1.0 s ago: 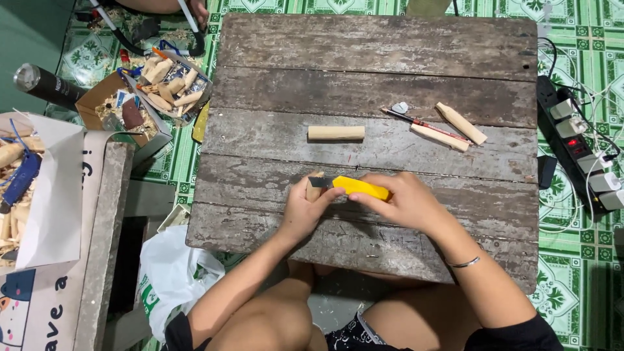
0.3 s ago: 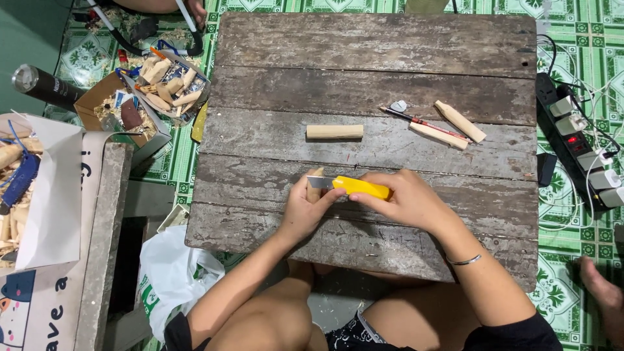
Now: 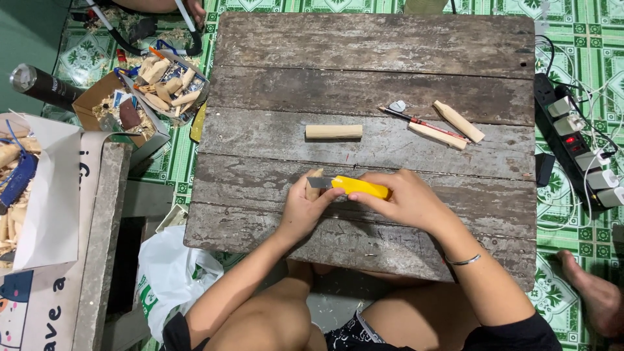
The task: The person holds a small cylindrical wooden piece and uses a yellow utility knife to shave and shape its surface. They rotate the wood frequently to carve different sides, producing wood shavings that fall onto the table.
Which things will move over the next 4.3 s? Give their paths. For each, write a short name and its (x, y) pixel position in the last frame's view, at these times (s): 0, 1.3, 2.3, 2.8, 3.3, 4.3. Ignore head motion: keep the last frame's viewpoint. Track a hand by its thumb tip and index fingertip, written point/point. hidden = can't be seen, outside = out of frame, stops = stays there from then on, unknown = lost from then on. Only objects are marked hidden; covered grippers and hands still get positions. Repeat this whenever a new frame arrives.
small cylindrical wooden piece: (313, 190) (312, 188) (312, 184) (315, 178) stops
left hand: (346, 191)/(326, 195) (346, 189)/(327, 189) (339, 185)/(326, 183) (339, 183)/(327, 159) (337, 181)/(326, 163) (335, 182)/(322, 158)

